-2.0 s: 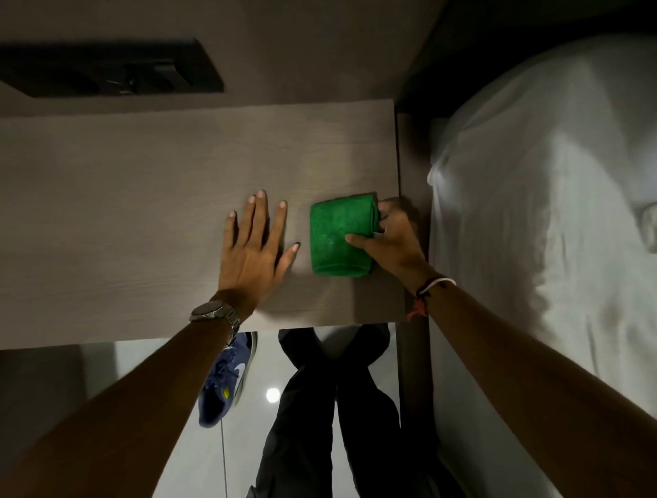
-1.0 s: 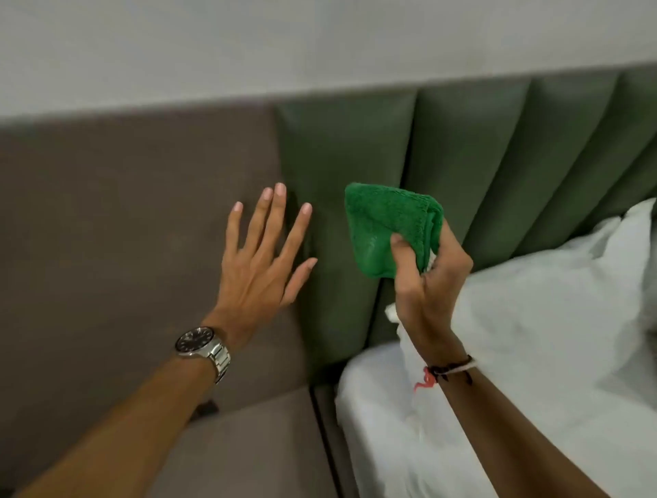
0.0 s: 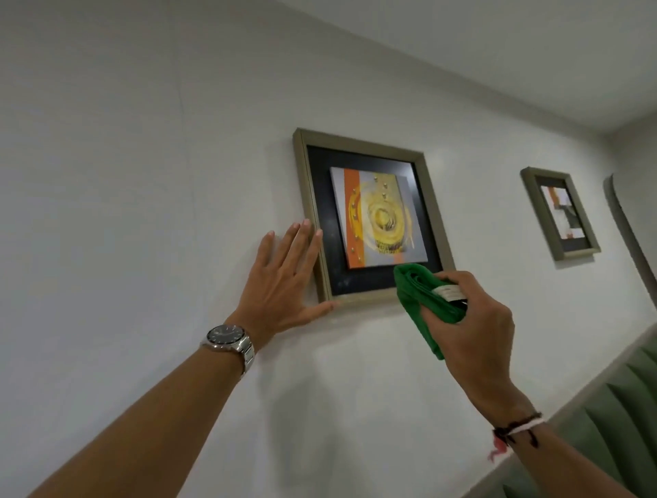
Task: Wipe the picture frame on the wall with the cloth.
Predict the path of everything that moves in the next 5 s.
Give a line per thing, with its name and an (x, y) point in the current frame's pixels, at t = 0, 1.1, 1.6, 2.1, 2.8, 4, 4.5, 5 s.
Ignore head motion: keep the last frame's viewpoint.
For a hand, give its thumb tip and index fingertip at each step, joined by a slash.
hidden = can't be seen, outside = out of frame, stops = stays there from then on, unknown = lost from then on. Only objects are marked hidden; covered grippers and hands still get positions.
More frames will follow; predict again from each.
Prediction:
green cloth: (426, 303) (344, 233) (356, 287) (348, 275) (357, 268) (345, 230) (359, 282) (398, 305)
right hand: (419, 304)/(435, 278) (341, 258)/(335, 222) (361, 305)/(346, 275) (353, 276)/(345, 244) (346, 286)/(344, 251) (336, 210)/(334, 192) (346, 291)/(337, 267) (385, 302)/(378, 285)

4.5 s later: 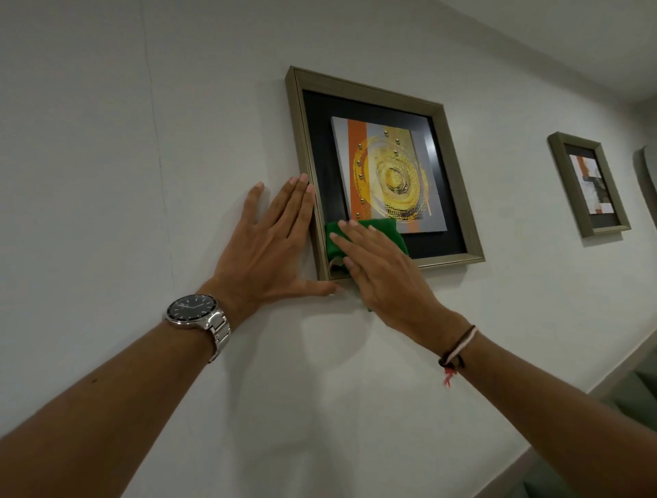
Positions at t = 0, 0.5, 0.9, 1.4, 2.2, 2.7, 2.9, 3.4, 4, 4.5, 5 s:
green cloth: (366, 249) (412, 280) (385, 283) (396, 284) (392, 286) (373, 288) (374, 290) (382, 288) (374, 303) (377, 335) (259, 374)
left hand: (340, 285)/(305, 186) (342, 285)/(307, 185) (342, 286)/(307, 187) (342, 286)/(308, 187) (342, 287)/(308, 187) (341, 287)/(309, 186) (342, 287)/(309, 187) (342, 286)/(308, 187) (342, 286)/(307, 188) (350, 279)/(308, 205) (255, 376)/(244, 352)
right hand: (349, 263)/(339, 235) (397, 277)/(387, 257) (371, 277)/(360, 258) (390, 280)/(375, 260) (390, 287)/(374, 259) (364, 292)/(348, 267) (365, 299)/(350, 266) (367, 295)/(351, 265) (363, 298)/(368, 248) (371, 300)/(384, 285) (265, 344)/(300, 319)

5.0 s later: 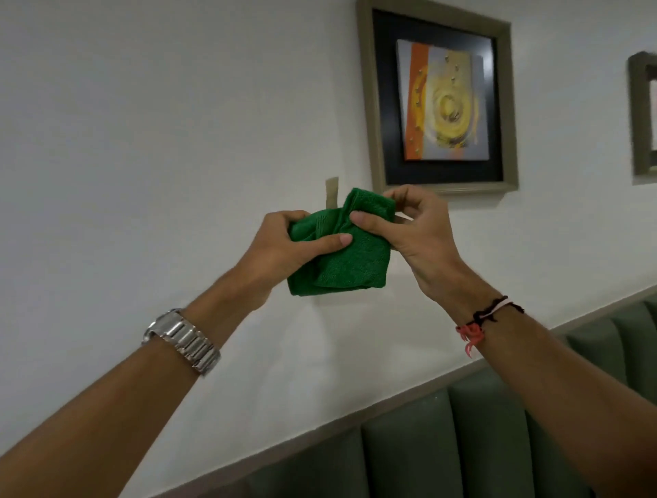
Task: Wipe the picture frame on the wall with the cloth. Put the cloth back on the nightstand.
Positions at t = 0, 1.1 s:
green cloth: (342, 246) outside
left hand: (343, 244)/(327, 236) outside
right hand: (349, 226)/(370, 213) outside

